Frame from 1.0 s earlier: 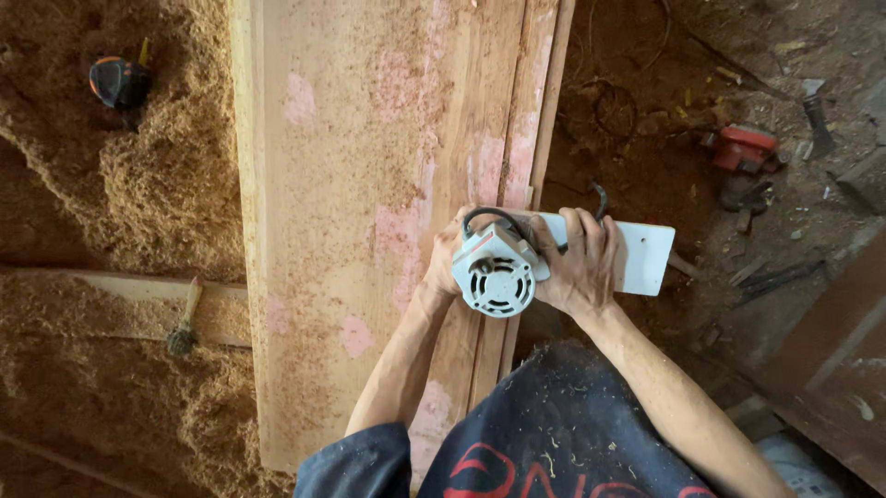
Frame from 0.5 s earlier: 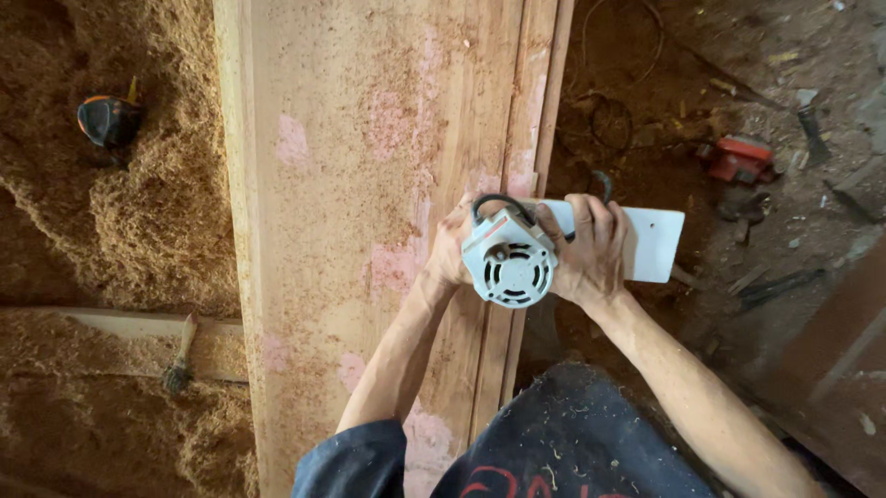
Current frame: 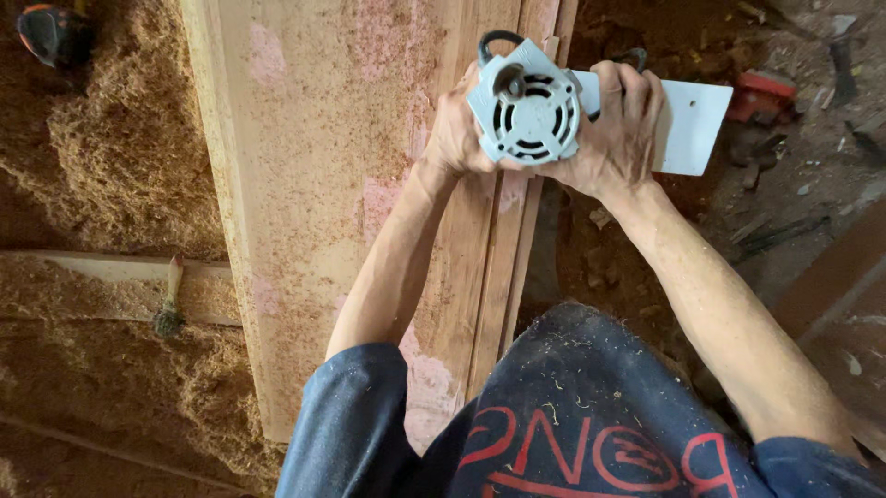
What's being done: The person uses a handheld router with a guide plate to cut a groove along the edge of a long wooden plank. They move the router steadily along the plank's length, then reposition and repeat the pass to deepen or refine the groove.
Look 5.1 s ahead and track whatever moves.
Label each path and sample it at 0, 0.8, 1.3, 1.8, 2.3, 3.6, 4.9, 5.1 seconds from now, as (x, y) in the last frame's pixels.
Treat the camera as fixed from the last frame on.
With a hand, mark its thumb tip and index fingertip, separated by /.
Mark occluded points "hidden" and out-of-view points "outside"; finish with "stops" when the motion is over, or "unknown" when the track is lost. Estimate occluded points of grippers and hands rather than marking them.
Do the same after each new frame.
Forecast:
white handheld router with guide plate: (534, 111) (507, 103) (520, 41) (524, 25) outside outside outside outside
left hand: (531, 156)/(516, 69) (501, 128)/(497, 94) (537, 72)/(523, 5) (545, 67)/(547, 2) outside outside outside outside
right hand: (524, 171)/(563, 91) (539, 151)/(579, 73) (548, 107)/(592, 9) (548, 97)/outside (563, 2)/outside outside outside outside

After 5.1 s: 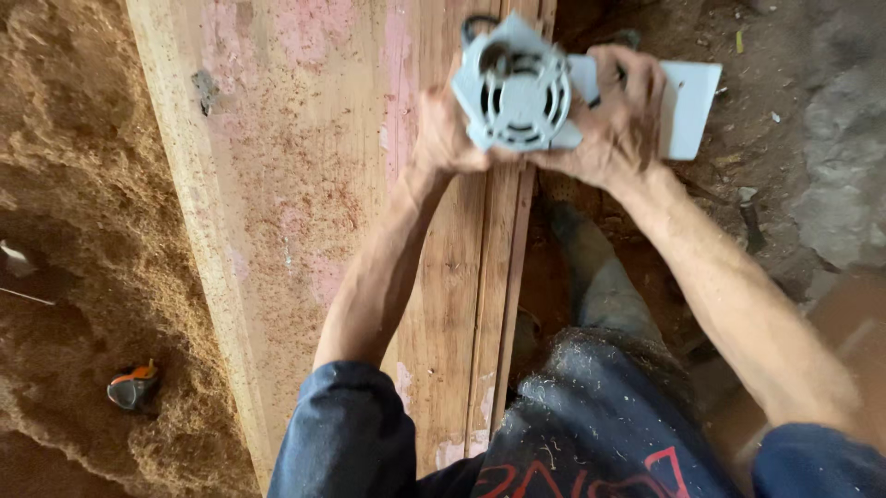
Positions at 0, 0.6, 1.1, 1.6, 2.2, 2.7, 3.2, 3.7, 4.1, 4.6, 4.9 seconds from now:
white handheld router with guide plate: (526, 94) (496, 236) outside outside outside outside outside outside outside outside outside
left hand: (518, 141)/(489, 54) (502, 248)/(488, 188) (532, 32)/outside outside outside outside outside outside outside outside outside
right hand: (530, 159)/(569, 81) (518, 254)/(539, 187) (536, 52)/outside (530, 25)/outside outside outside outside outside outside outside outside

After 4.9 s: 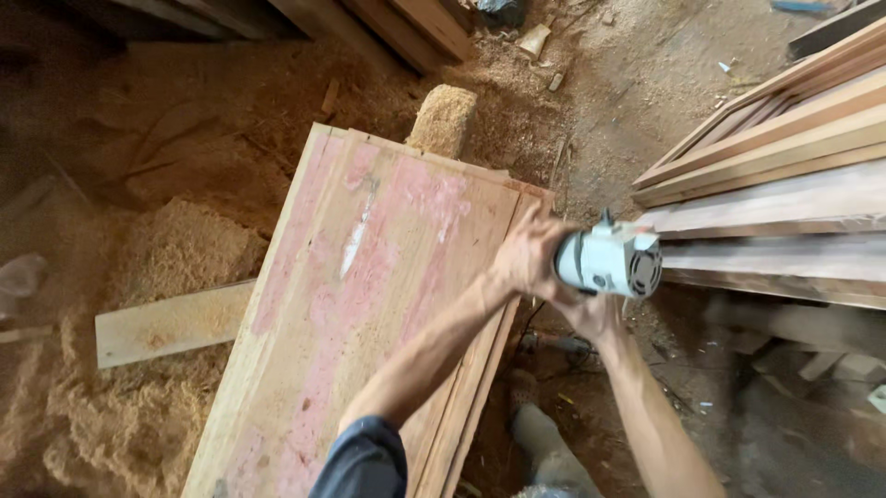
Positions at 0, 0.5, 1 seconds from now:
white handheld router with guide plate: (606, 261) (512, 411) outside
left hand: (574, 282)/(578, 222) (499, 457)/(475, 399) outside
right hand: (538, 282)/(553, 237) (470, 448)/(490, 411) outside

